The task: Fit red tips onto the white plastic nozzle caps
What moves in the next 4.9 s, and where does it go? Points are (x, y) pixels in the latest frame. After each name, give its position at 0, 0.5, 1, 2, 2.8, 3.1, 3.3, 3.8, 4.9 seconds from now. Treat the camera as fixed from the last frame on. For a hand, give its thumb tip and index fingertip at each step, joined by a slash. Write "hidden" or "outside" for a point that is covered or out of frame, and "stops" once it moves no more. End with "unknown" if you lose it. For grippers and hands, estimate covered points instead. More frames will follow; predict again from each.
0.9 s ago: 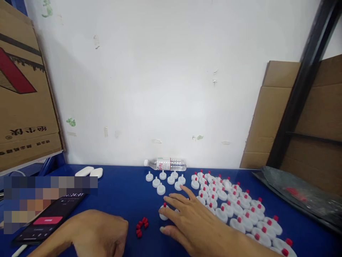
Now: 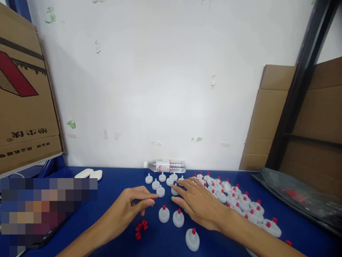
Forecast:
white nozzle cap: (175, 190) (170, 199) (164, 213) (176, 189) (179, 196) stops
white nozzle cap: (181, 182) (181, 182) (181, 182) hidden (181, 181) (181, 181) (182, 184) (185, 180) (166, 203)
small red tip: (155, 199) (156, 201) (159, 209) (172, 184) (180, 189) stops
small red tip: hidden hidden hidden hidden hidden hidden (147, 216) (147, 205) (159, 204)
left hand: (157, 199)/(162, 199) (159, 201)/(164, 199) (159, 208)/(166, 214) (148, 196)/(149, 205) (150, 223)/(147, 227) (148, 220)/(148, 222) (148, 218)/(148, 220) (148, 208)/(150, 211) (157, 203)/(165, 203)
right hand: (174, 199)/(171, 190) (172, 206)/(168, 205) (167, 219)/(168, 219) (172, 203)/(172, 195) (182, 189)/(179, 180) (183, 187)/(179, 180) (184, 185)/(178, 188) (181, 184)/(181, 181) (179, 204)/(161, 204)

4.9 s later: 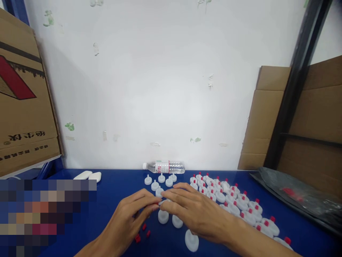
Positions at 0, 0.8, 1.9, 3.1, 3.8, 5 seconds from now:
white nozzle cap: (165, 203) (166, 212) (185, 188) hidden hidden (183, 188)
white nozzle cap: (173, 178) (173, 178) (173, 178) (160, 197) (157, 200) (181, 177)
left hand: (156, 204)/(164, 204) (161, 208)/(154, 230) (147, 227)/(147, 227) (150, 197)/(158, 196) (150, 199)/(151, 212) (153, 232)/(151, 235)
right hand: (178, 204)/(160, 205) (173, 214)/(158, 220) (182, 186)/(186, 196) (161, 206)/(162, 204) (169, 205)/(162, 212) (176, 174)/(178, 180)

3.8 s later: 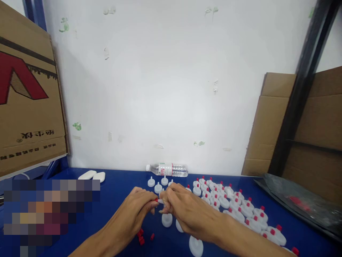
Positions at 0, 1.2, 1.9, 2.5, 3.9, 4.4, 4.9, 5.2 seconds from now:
white nozzle cap: (162, 202) (186, 180) hidden hidden hidden hidden hidden hidden
white nozzle cap: (172, 184) (172, 184) (173, 184) (164, 202) hidden hidden hidden hidden
small red tip: hidden hidden hidden hidden hidden (149, 215) (153, 195) (155, 200)
left hand: (156, 201)/(156, 214) (158, 235)/(155, 238) (158, 204)/(158, 207) (158, 200)/(157, 201) (148, 233)/(149, 234) (152, 215)/(150, 219) (156, 194)/(157, 195) (158, 199)/(160, 201)
right hand: (174, 208)/(168, 215) (181, 177)/(182, 183) (172, 186)/(168, 180) (165, 212)/(163, 208) unknown

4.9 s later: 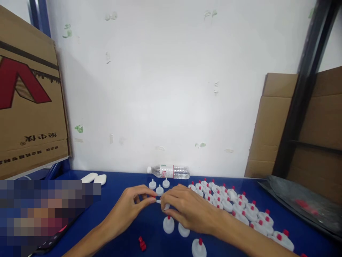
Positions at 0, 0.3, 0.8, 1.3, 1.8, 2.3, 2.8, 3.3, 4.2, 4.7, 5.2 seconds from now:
white nozzle cap: (164, 203) (163, 203) (162, 203) (170, 193) (168, 199) (168, 199) hidden hidden hidden hidden hidden
white nozzle cap: (166, 183) (166, 183) (166, 183) (166, 183) (166, 183) (170, 180) (164, 197) (161, 191) (164, 198) (166, 198) (166, 198)
small red tip: (154, 197) (156, 203) (155, 203) (162, 197) (168, 192) (168, 192) hidden hidden hidden hidden hidden
small red tip: hidden hidden hidden hidden hidden (152, 194) (156, 198) (155, 193) (159, 195) (167, 191) (167, 191)
small red tip: hidden hidden hidden hidden hidden (142, 243) (142, 243) (142, 243) (142, 243) (146, 239) (149, 191)
left hand: (157, 196)/(158, 198) (159, 202)/(162, 204) (160, 204)/(153, 220) (149, 227)/(149, 222) (150, 234)/(148, 234) (153, 194)/(156, 195) (159, 197)/(158, 199) (157, 193)/(157, 193) (156, 205)/(153, 216) (145, 245)/(149, 242) (150, 193)/(152, 195)
right hand: (168, 211)/(164, 211) (169, 210)/(165, 213) (172, 216)/(164, 219) (172, 197)/(165, 196) (171, 185)/(166, 188) (168, 182)/(165, 181) (165, 203)/(160, 200) (165, 197)/(165, 200) (172, 204)/(160, 207) unknown

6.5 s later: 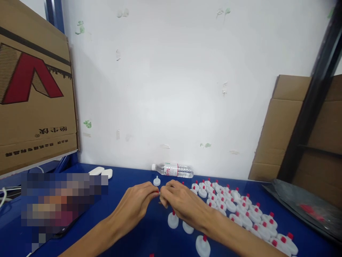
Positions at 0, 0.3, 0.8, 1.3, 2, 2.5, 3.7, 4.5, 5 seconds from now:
white nozzle cap: (173, 221) (173, 221) (173, 221) (173, 221) (173, 221) (173, 221) (177, 220) (183, 219) (183, 219)
white nozzle cap: (162, 194) (173, 174) hidden hidden (171, 183) (171, 183) hidden hidden hidden
white nozzle cap: (157, 181) (157, 181) (157, 181) (168, 186) (163, 198) (165, 194) hidden hidden hidden
small red tip: (174, 213) (174, 213) (174, 213) (174, 213) hidden hidden (177, 212) (183, 211) (183, 211)
small red tip: (158, 193) hidden hidden hidden (172, 179) (172, 179) hidden hidden hidden
small red tip: (152, 255) (155, 236) (158, 213) (154, 184) (158, 196) (160, 192) hidden hidden hidden
cluster of red-tipped white caps: (235, 209) (235, 209) (235, 209) (235, 209) (235, 209) (235, 209) (224, 217) (220, 216) (219, 215)
left hand: (157, 192)/(159, 201) (165, 236)/(160, 230) (161, 214)/(160, 214) (156, 183)/(156, 184) (158, 196)/(161, 205) (162, 195)/(163, 200) (185, 180)/(182, 174) (151, 177)/(149, 184) (153, 180)/(153, 187)
right hand: (178, 202)/(165, 207) (172, 176)/(166, 175) (161, 180)/(164, 188) (164, 192)/(164, 187) (169, 206)/(164, 207) (166, 210)/(165, 205) (217, 167)/(212, 167) (224, 169)/(218, 175) (215, 179)/(208, 179)

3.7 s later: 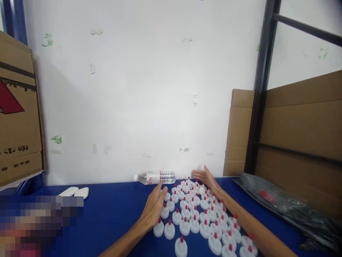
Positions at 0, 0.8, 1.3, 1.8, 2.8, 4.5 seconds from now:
left hand: (166, 187)/(165, 181) (132, 189)/(131, 197) (135, 192)/(135, 200) (135, 193)/(135, 198) (133, 199)/(132, 189) (133, 200)/(132, 189)
right hand: (196, 169)/(193, 170) (201, 171)/(196, 177) (193, 182)/(188, 183) (191, 186)/(187, 189) (208, 188)/(209, 184) (208, 188)/(209, 184)

